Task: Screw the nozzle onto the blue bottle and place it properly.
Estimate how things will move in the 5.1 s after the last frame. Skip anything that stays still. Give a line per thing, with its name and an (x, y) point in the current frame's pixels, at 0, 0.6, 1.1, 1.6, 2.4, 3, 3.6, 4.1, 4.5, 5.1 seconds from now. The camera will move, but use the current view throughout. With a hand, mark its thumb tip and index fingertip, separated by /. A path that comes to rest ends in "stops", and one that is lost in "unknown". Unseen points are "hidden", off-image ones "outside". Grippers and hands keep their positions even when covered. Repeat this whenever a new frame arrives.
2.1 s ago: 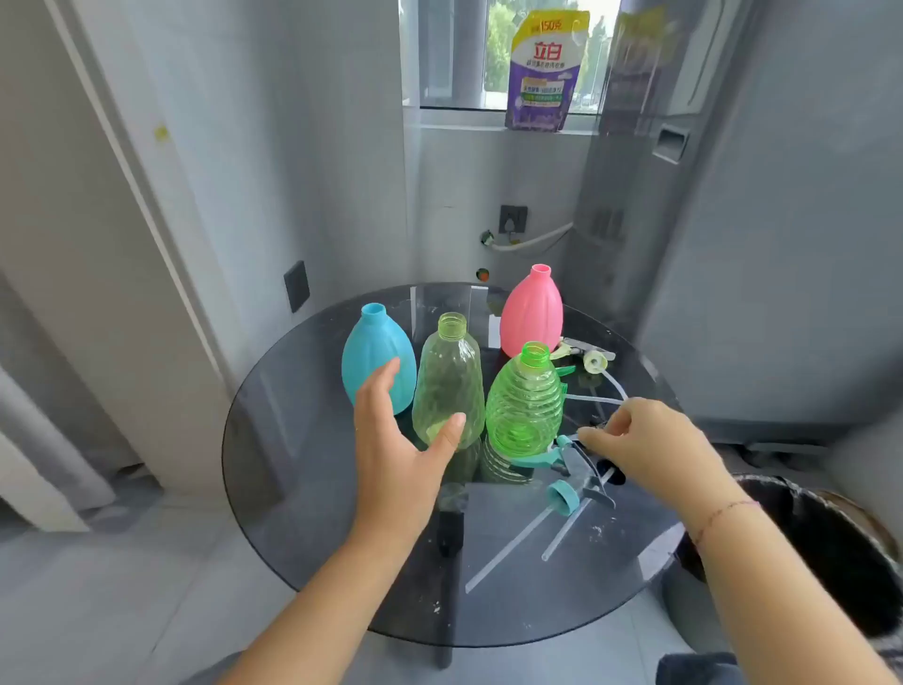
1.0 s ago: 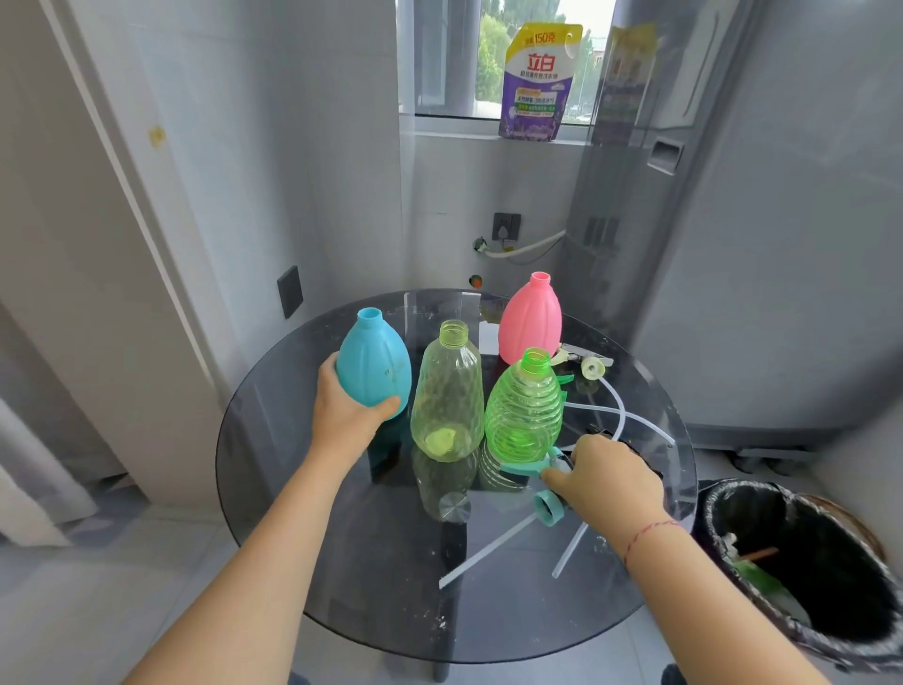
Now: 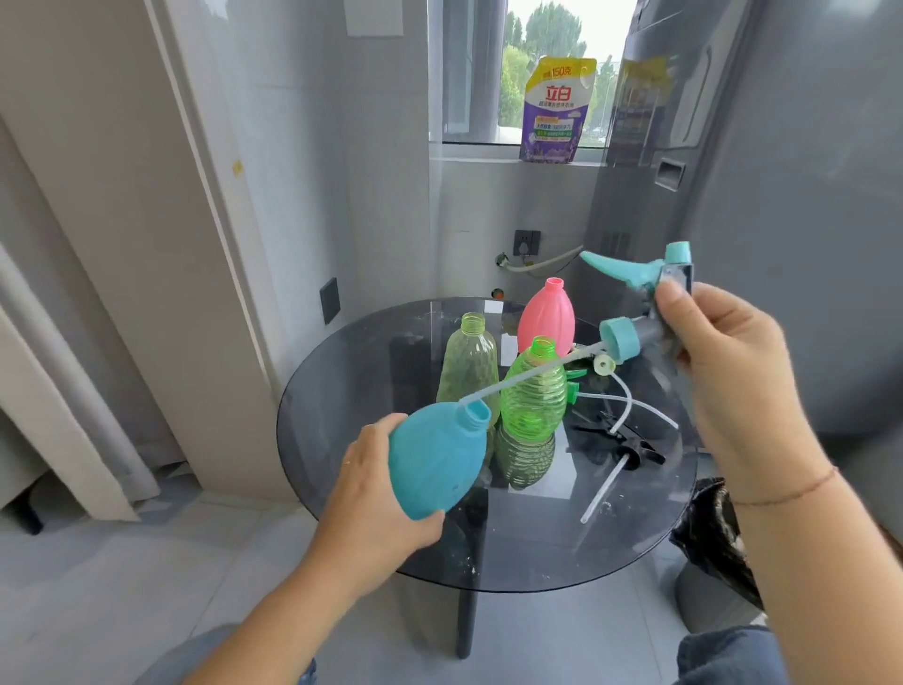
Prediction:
blue bottle: (436, 459) (457, 452) (501, 512) (505, 497) (510, 448) (517, 437) (501, 430) (505, 442) (417, 393) (343, 345)
teal and grey spray nozzle: (655, 294) (586, 326) (546, 367) (548, 351) (558, 326) (576, 314) (569, 324) (538, 323) (405, 273) (319, 276)
left hand: (444, 516)/(414, 421) (462, 508)/(436, 411) (476, 552)/(504, 471) (491, 510)/(522, 475) (468, 415)/(529, 449) (509, 460)/(517, 426) (541, 502)/(471, 395) (543, 515)/(488, 412) (457, 440)/(401, 365) (364, 380)/(337, 325)
right hand: (661, 282)/(637, 311) (575, 330)/(580, 332) (549, 377)/(524, 381) (543, 375)/(526, 368) (546, 356)/(536, 350) (561, 345)/(545, 342) (554, 353)/(534, 351) (527, 362)/(512, 369) (418, 418)/(439, 360) (330, 361)/(376, 323)

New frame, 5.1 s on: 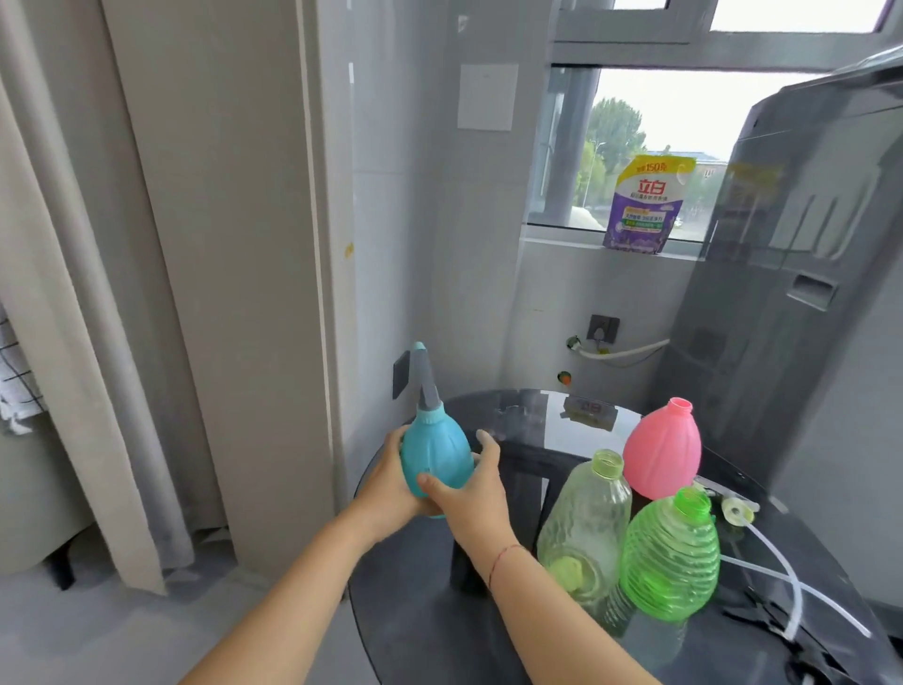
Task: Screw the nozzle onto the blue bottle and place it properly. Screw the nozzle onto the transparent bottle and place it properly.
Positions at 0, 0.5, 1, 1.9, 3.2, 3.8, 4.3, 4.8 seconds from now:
blue bottle: (436, 455) (441, 429) (442, 440) stops
transparent pale green bottle: (584, 528) (584, 528) (584, 528) (595, 514) (674, 678) (686, 680) outside outside
teal and grey spray nozzle: (425, 379) (450, 360) stops
pale green and grey spray nozzle: (731, 503) (731, 503) (731, 503) (718, 500) (866, 257) (784, 313) (805, 493) (765, 485)
left hand: (460, 507)/(431, 429) (451, 474)/(454, 421) (415, 486)/(363, 425) (642, 577)/(565, 467) outside/(670, 618) outside/(676, 608) outside outside
right hand: (420, 475)/(471, 430) (419, 446)/(468, 426) (420, 487)/(463, 445) (726, 503)/(767, 521) (900, 318)/(873, 311) (802, 378)/(795, 362) (788, 549)/(703, 513) (755, 568)/(704, 526)

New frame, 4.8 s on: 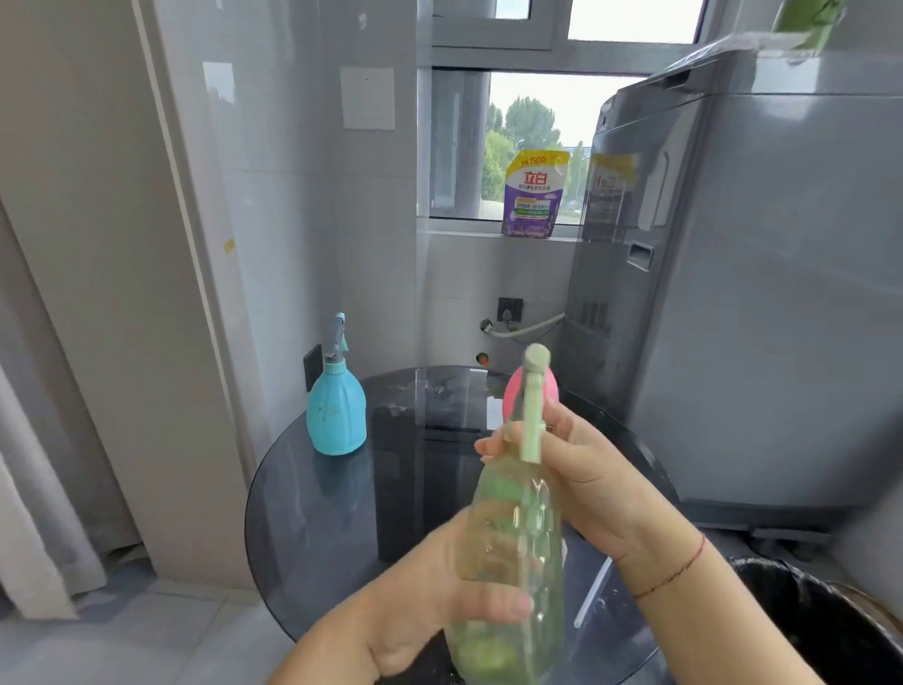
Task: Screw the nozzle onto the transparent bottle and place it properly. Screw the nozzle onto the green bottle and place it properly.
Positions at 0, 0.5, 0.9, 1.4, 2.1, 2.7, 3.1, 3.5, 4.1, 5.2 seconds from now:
transparent pale green bottle: (508, 572) (479, 513) (486, 569) (473, 510) (409, 389) (397, 398) (399, 405) stops
green ribbed bottle: (529, 474) (529, 474) (529, 474) (529, 474) (529, 474) (529, 474) (529, 474) (529, 474) (510, 476) (482, 474)
pale green and grey spray nozzle: (533, 388) (521, 404) (475, 378) (482, 374) (412, 323) (399, 328) stops
white and green spray nozzle: (562, 457) (562, 457) (562, 457) (562, 457) (562, 457) (562, 457) (562, 457) (562, 457) (540, 442) (494, 341)
left hand: (541, 614)/(547, 517) (526, 578)/(487, 475) (511, 607)/(523, 497) (530, 570)/(470, 467) (400, 412)/(378, 386) (403, 442)/(373, 407) (492, 469)/(451, 409) (563, 517)/(483, 433) (539, 510)/(502, 452) (516, 513)/(481, 449)
right hand: (502, 436)/(493, 424) (470, 441)/(477, 427) (494, 425)/(455, 442) (475, 428)/(475, 430) (385, 410)/(423, 385) (378, 414)/(427, 389) (437, 380)/(443, 353) (583, 447)/(588, 432) (545, 451)/(546, 443) (490, 367)/(484, 362)

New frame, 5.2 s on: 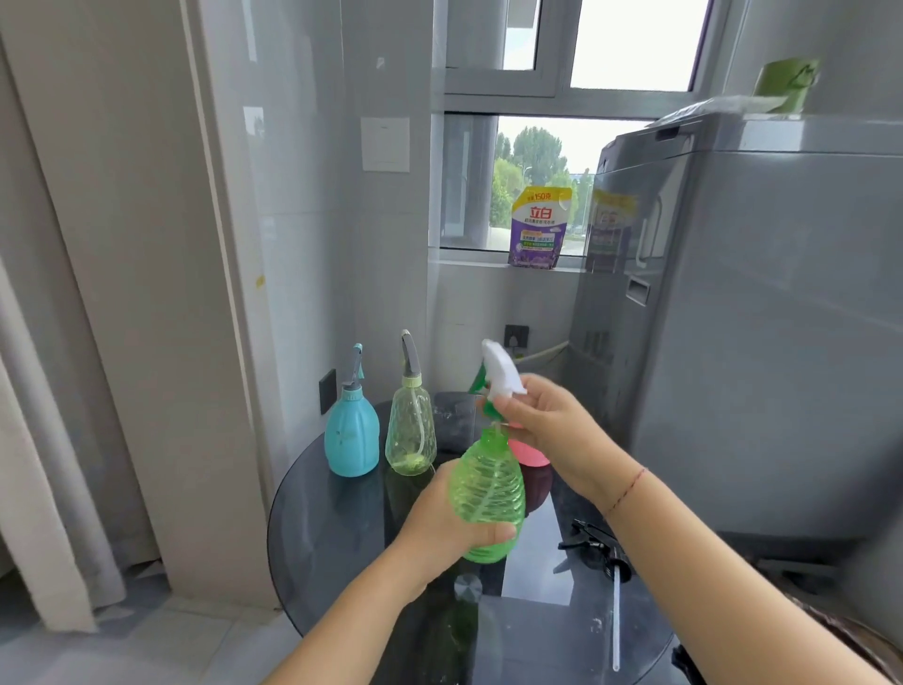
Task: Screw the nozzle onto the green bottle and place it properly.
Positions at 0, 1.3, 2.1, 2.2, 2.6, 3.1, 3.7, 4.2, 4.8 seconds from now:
green ribbed bottle: (487, 496) (512, 531) (501, 531) (494, 507) (509, 538) (486, 477) (474, 423) (467, 431) (466, 435)
white and green spray nozzle: (498, 374) (517, 413) (513, 415) (522, 416) (503, 422) (486, 397) (473, 364) (470, 374) (470, 373)
left hand: (518, 532)/(487, 472) (534, 553)/(522, 510) (528, 550)/(501, 501) (536, 537)/(487, 492) (533, 559)/(518, 500) (533, 501)/(493, 449) (491, 448)/(461, 419) (473, 464)/(449, 427) (529, 477)/(516, 435)
right hand: (495, 398)/(489, 393) (508, 433)/(489, 442) (501, 443)/(489, 459) (497, 446)/(499, 471) (500, 444)/(483, 461) (487, 464)/(500, 433) (470, 428)/(480, 413) (459, 437)/(480, 421) (524, 429)/(570, 401)

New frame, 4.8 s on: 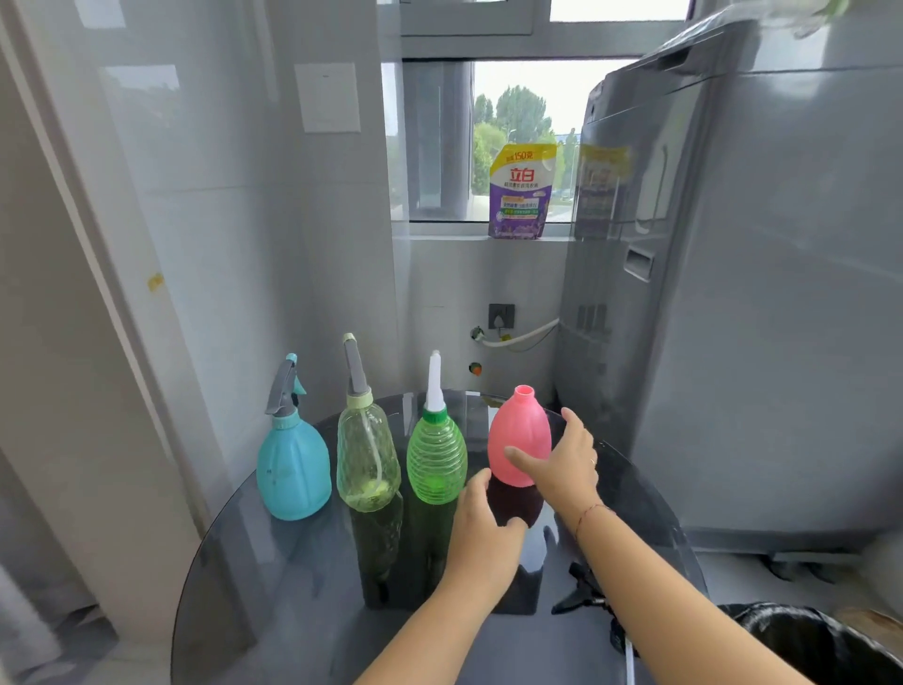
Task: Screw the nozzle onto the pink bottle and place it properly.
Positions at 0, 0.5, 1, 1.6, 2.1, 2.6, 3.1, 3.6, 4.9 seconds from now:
pink bottle: (518, 438) (521, 441) (498, 492) (470, 583) (485, 674) (447, 661) (443, 650) outside (488, 634)
black spray nozzle: (590, 593) (590, 593) (590, 593) (590, 593) (593, 634) (550, 437) (494, 379) (468, 463) (545, 471)
left hand: (512, 518)/(495, 461) (509, 526)/(487, 470) (522, 555)/(456, 473) (519, 623)/(443, 533) outside/(449, 584) outside/(418, 575) (502, 674)/(424, 562) outside/(478, 561) (554, 655)/(456, 535)
right hand: (505, 449)/(561, 408) (503, 458)/(542, 419) (491, 517)/(510, 443) (607, 554)/(649, 580) (613, 622)/(648, 654) (558, 463)/(562, 472) (487, 420)/(495, 419) (488, 530)/(456, 495) (497, 491)/(495, 504)

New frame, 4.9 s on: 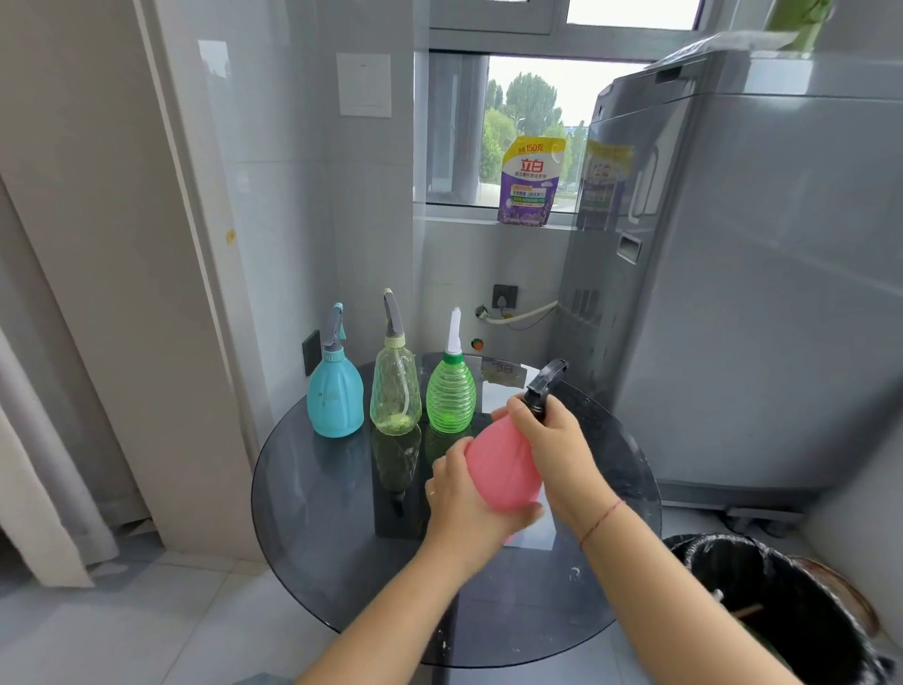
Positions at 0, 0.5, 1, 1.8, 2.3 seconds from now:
pink bottle: (504, 463) (507, 489) (499, 499) (520, 442) (520, 388)
black spray nozzle: (543, 386) (535, 387) (516, 392) (539, 367) (529, 334)
left hand: (543, 503)/(473, 436) (531, 515)/(498, 454) (528, 529)/(495, 461) (550, 466)/(495, 407) (531, 402)/(493, 379)
right hand: (508, 398)/(505, 410) (507, 408)/(498, 414) (503, 419)/(489, 420) (520, 428)/(521, 404) (519, 377)/(530, 359)

